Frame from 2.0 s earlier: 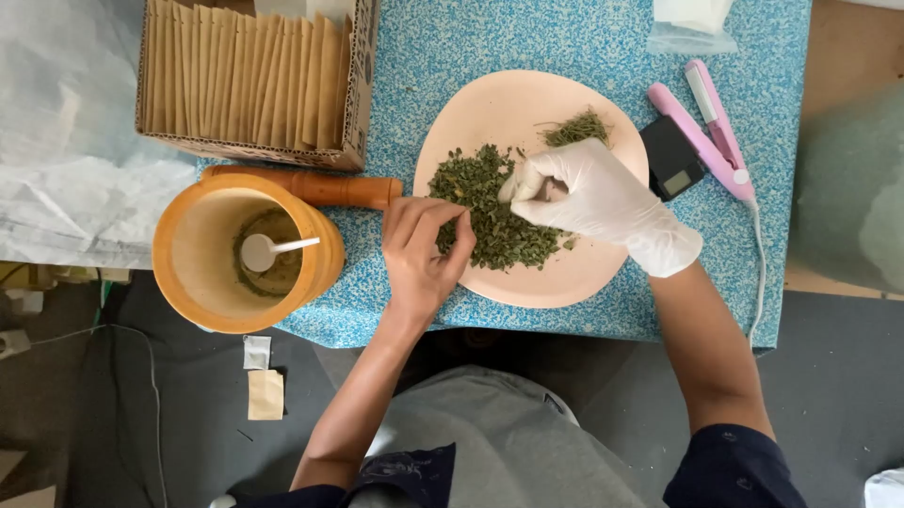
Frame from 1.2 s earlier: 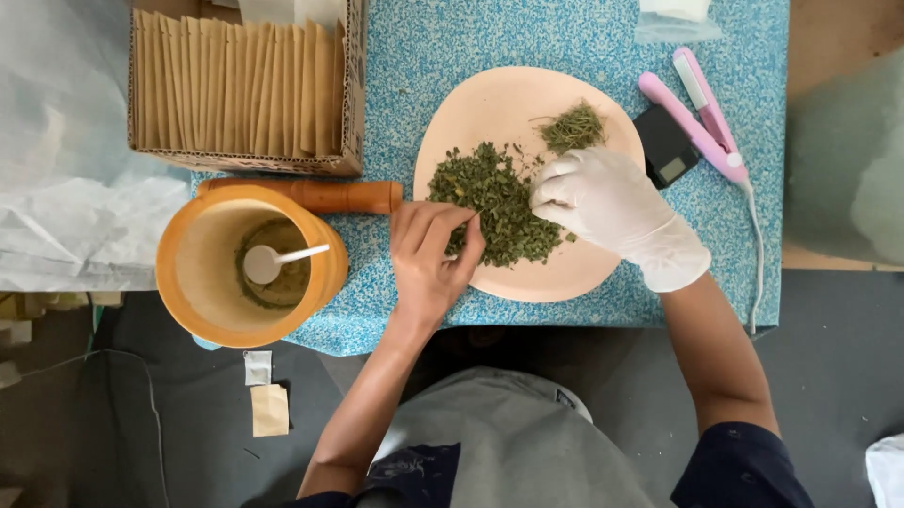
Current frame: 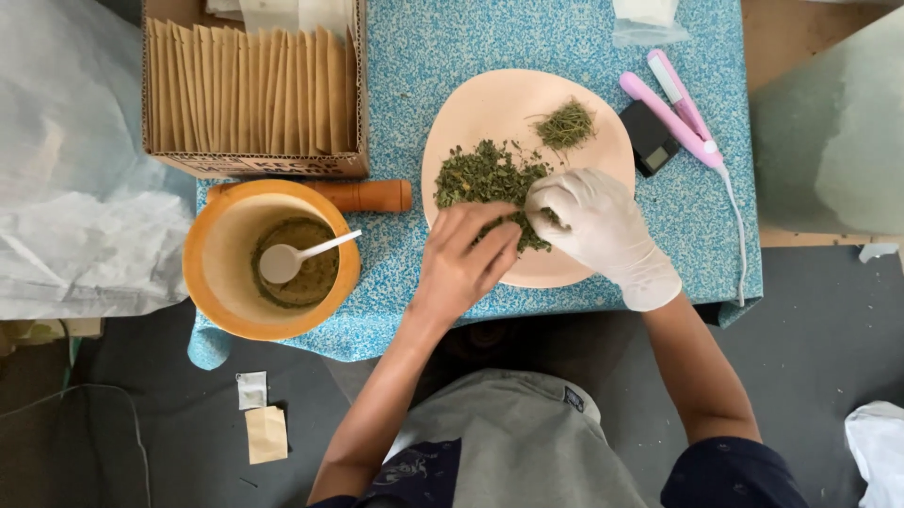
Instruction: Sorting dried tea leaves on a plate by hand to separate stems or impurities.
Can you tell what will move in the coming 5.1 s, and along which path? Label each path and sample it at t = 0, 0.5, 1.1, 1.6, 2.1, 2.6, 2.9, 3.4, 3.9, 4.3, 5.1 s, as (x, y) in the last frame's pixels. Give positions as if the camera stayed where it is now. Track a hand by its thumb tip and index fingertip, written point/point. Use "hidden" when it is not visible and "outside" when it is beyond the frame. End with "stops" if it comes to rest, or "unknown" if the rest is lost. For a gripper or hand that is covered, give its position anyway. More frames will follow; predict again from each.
thin tea stem: (520, 213) (521, 215) (533, 178) (572, 74) hidden hidden hidden hidden hidden hidden hidden
left hand: (516, 231)/(521, 231) (509, 224)/(514, 223) (517, 177)/(523, 174) (570, 83)/(568, 85) (574, 96)/(577, 102) (580, 97)/(584, 100) (581, 93)/(584, 100) (543, 79)/(550, 81) (492, 102)/(485, 113) (480, 137)/(485, 144) (478, 194)/(496, 180)
right hand: (532, 203)/(539, 206) (531, 208)/(533, 208) (576, 158)/(577, 145) (584, 118)/(589, 109) (590, 109)/(596, 103) (572, 123)/(580, 94) (570, 109)/(583, 95) (588, 97)/(594, 95) (601, 92)/(604, 90) (560, 183)/(557, 165) (505, 199)/(505, 180)

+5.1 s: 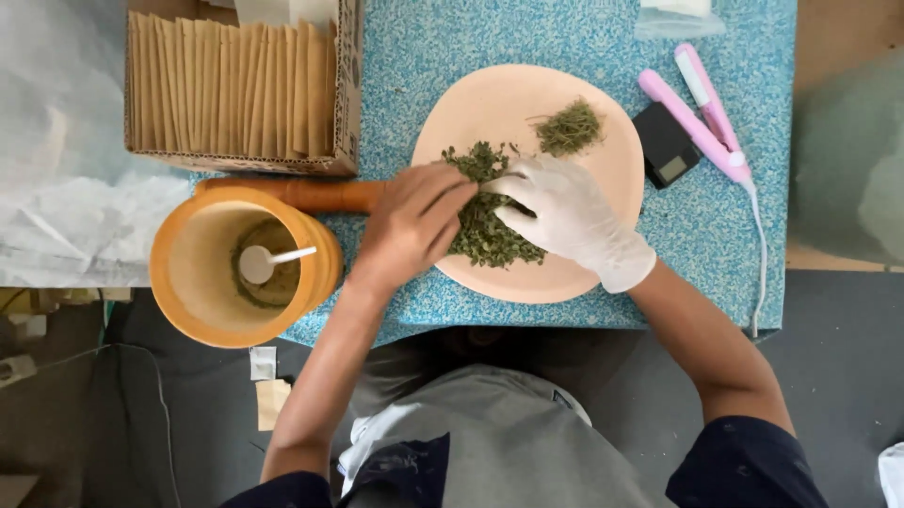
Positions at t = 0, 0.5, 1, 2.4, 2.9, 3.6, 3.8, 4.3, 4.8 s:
left hand: (456, 205)/(475, 192) (471, 220)/(471, 202) (478, 222)/(475, 199) (471, 222)/(469, 189) (452, 201)/(475, 186) (476, 217)/(472, 201) (479, 217)/(475, 201) (479, 212)/(476, 211) (477, 212)/(475, 213)
right hand: (494, 207)/(495, 187) (493, 229)/(485, 184) (525, 188)/(497, 175) (480, 216)/(476, 186) (520, 183)/(510, 183) (490, 218)/(494, 197) (494, 210)/(500, 195) (489, 215)/(497, 203) (487, 216)/(495, 203)

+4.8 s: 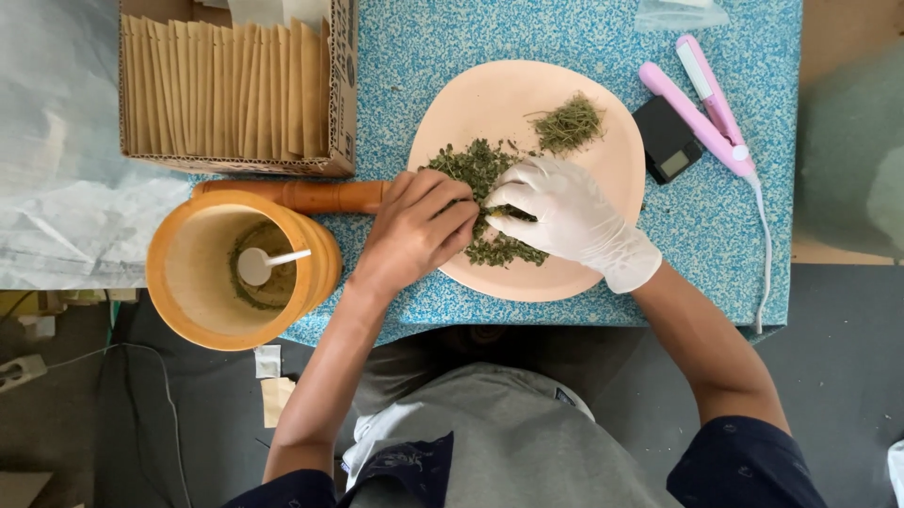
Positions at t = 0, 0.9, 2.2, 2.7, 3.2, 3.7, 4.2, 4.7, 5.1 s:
thin tea stem: (483, 209) (482, 203) (480, 203) (479, 203) (522, 162) hidden hidden hidden hidden
left hand: (477, 212)/(475, 212) (477, 212)/(477, 210) (469, 206)/(470, 208) (474, 206)/(476, 209) (464, 200)/(469, 194) (467, 199)/(470, 194) (527, 283)/(518, 240) (515, 280)/(506, 239) (513, 275)/(509, 234)
right hand: (488, 215)/(496, 202) (484, 207)/(494, 203) (486, 202)/(499, 199) (478, 202)/(488, 198) (516, 142)/(532, 157) (595, 112)/(594, 101) (550, 208)/(560, 187) (539, 238)/(545, 204) (542, 209)/(545, 207)

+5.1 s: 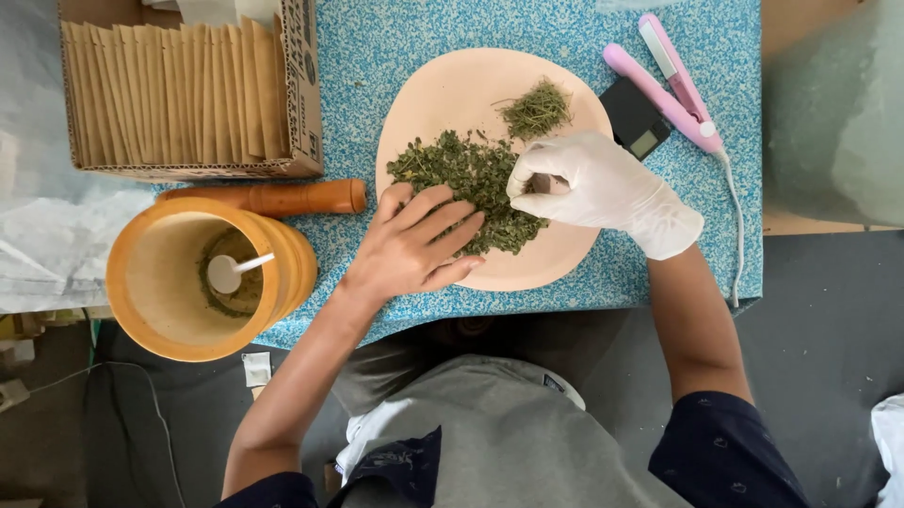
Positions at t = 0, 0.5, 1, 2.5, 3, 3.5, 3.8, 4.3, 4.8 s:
left hand: (486, 265)/(480, 225) (477, 248)/(469, 219) (477, 248)/(469, 217) (369, 221)/(382, 217) (430, 182)/(430, 167) (438, 191)/(438, 182) (441, 198)/(440, 180) (437, 199)/(439, 171) (433, 191)/(437, 178)
right hand: (513, 197)/(515, 195) (550, 106)/(557, 110) (556, 92)/(560, 90) (422, 165)/(430, 156) (450, 180)/(458, 174) (456, 190)/(456, 192) (457, 186)/(455, 190) (455, 174)/(460, 171) (459, 170)/(465, 171)

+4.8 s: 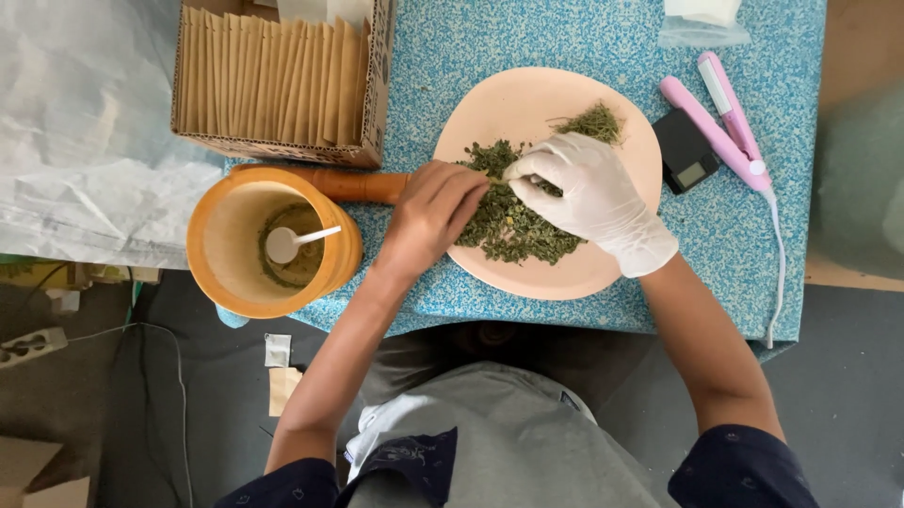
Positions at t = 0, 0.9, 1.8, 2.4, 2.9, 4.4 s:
right hand: (511, 175)/(515, 177) (506, 188)/(512, 187) (496, 191)/(505, 186) (492, 198)/(496, 183) (493, 197)/(503, 192) (502, 183)/(500, 184)

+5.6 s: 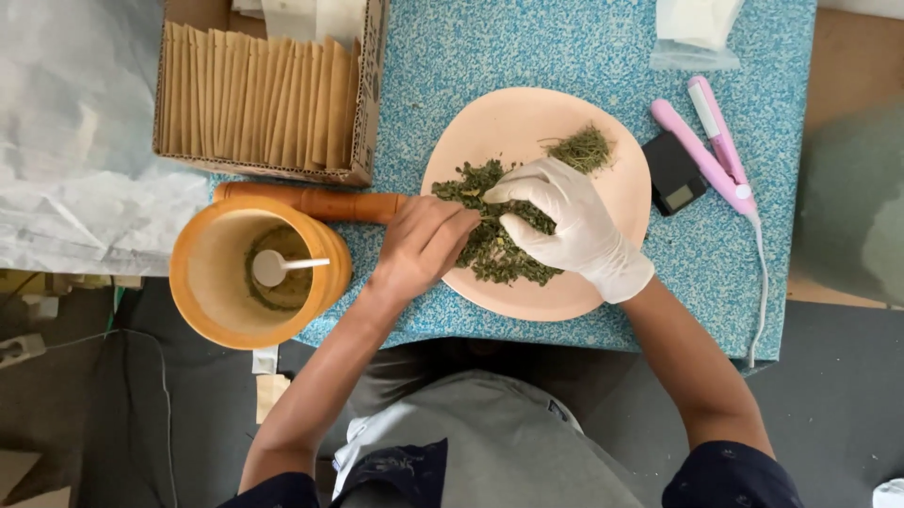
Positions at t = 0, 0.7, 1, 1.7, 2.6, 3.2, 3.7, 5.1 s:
left hand: (470, 221)/(478, 213) (475, 222)/(487, 218) (475, 225)/(485, 220) (468, 220)/(475, 213) (472, 224)/(476, 217) (481, 222)/(485, 216) (479, 223)/(478, 208) (422, 216)/(448, 192)
right hand: (499, 209)/(492, 198) (485, 217)/(491, 216) (490, 222)/(497, 220) (492, 219)/(505, 214) (493, 210)/(497, 204) (489, 212)/(491, 205) (522, 176)/(527, 180) (479, 192)/(485, 184)

